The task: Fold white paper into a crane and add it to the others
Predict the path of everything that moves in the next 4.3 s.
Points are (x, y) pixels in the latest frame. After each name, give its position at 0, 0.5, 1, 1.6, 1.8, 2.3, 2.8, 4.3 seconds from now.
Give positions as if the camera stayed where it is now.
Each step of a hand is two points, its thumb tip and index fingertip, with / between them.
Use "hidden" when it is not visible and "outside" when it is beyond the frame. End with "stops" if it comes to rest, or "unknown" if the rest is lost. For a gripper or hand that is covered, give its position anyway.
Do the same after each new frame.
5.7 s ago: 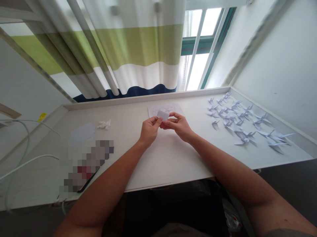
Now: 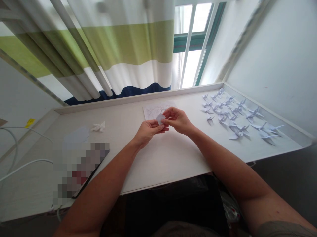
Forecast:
left hand: (168, 126)/(167, 124) (167, 125)/(167, 125) (167, 127)/(167, 124) (165, 120)/(167, 126) (165, 120)/(167, 126) (169, 122)/(166, 128) (167, 121)/(165, 126) (168, 124)/(167, 129)
right hand: (160, 121)/(164, 116) (161, 123)/(163, 116) (161, 120)/(163, 123) (163, 115)/(166, 119) (163, 115)/(165, 119) (161, 115)/(166, 120) (161, 115)/(163, 121) (161, 116)/(166, 127)

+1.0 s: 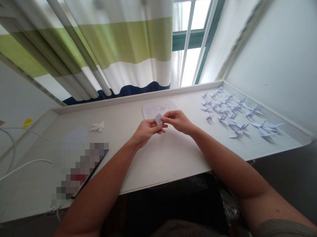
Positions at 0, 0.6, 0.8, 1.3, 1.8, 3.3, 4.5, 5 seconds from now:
left hand: (166, 126)/(166, 124) (164, 119)/(166, 125) (164, 119)/(166, 125) (168, 121)/(165, 127) (166, 120)/(164, 125) (167, 123)/(166, 128) (163, 119)/(164, 123) (165, 121)/(166, 124)
right hand: (159, 119)/(162, 123) (162, 114)/(164, 118) (162, 114)/(164, 118) (160, 114)/(165, 119) (160, 114)/(162, 120) (160, 115)/(165, 126) (160, 116)/(162, 114) (161, 113)/(163, 120)

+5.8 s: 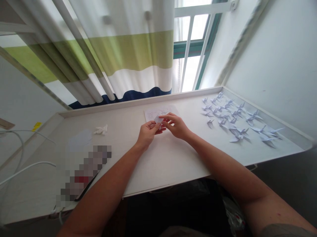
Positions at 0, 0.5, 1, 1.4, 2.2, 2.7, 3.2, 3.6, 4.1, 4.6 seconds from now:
small folded white paper: (158, 120) (159, 121) (161, 123) (161, 125) (162, 122) (162, 122) (158, 121) (158, 127) stops
left hand: (164, 122)/(161, 124) (164, 123)/(162, 127) (166, 125)/(163, 128) (168, 126)/(165, 129) (167, 124)/(167, 128) (167, 123)/(166, 128) (163, 122)/(162, 127) (160, 118)/(160, 127) (161, 124)/(160, 125) (162, 127)/(159, 124)
right hand: (161, 122)/(157, 119) (160, 123)/(160, 120) (161, 123)/(161, 122) (161, 123)/(162, 123) (160, 121)/(162, 124) (159, 122)/(165, 124) (161, 123)/(157, 119) (160, 126)/(161, 127) stops

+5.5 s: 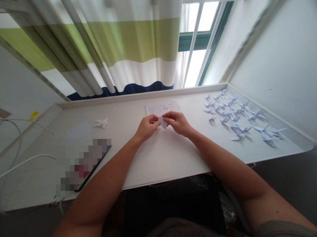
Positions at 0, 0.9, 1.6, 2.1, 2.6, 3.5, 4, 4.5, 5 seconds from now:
left hand: (162, 123)/(160, 122) (161, 120)/(160, 122) (160, 121)/(159, 121) (160, 119)/(159, 120) (165, 120)/(161, 116) (164, 118)/(159, 122) (162, 123)/(160, 120) (162, 119)/(162, 119) (163, 117)/(160, 115)
right hand: (161, 120)/(162, 118) (161, 121)/(164, 123) (162, 120)/(164, 122) (161, 119)/(162, 119) (164, 117)/(163, 115) (160, 121)/(162, 119) (162, 123)/(162, 122) (161, 119)/(163, 119) (162, 117)/(166, 113)

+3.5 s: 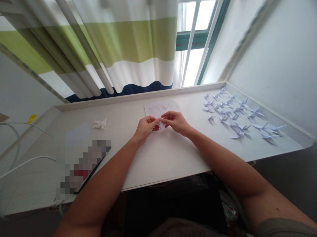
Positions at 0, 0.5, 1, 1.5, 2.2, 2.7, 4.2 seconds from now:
small folded white paper: (161, 124) (161, 124) (161, 123) (162, 118) (163, 117) (161, 119) (161, 119)
left hand: (163, 119)/(157, 122) (161, 123)/(159, 120) (161, 119)/(160, 119) (161, 117)/(158, 116) (164, 118)/(155, 109) (161, 116)/(155, 109) (163, 122)/(160, 115)
right hand: (159, 122)/(161, 119) (161, 124)/(161, 122) (160, 119)/(162, 120) (160, 117)/(164, 113) (162, 116)/(161, 115) (161, 116)/(160, 115) (163, 115)/(166, 120)

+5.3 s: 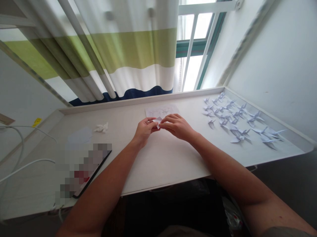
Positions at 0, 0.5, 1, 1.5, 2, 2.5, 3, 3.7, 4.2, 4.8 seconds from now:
small folded white paper: (158, 123) (160, 122) (161, 122) (160, 123) (161, 125) (161, 125) (160, 124) (160, 123) (165, 122) (164, 121)
left hand: (158, 122)/(156, 119) (159, 118)/(158, 117) (161, 122)/(158, 117) (161, 122)/(160, 119) (161, 124)/(162, 124) (157, 124)/(157, 128) (159, 126)/(161, 118) (158, 123)/(157, 120) (166, 128)/(166, 126) (164, 126)/(163, 125)
right hand: (162, 128)/(158, 129) (163, 124)/(160, 125) (163, 120)/(164, 118) (162, 125)/(160, 122) (163, 125)/(162, 127) (164, 123)/(162, 124) (162, 124)/(162, 125) (163, 121)/(163, 121) (168, 119)/(167, 118) (165, 119)/(166, 121)

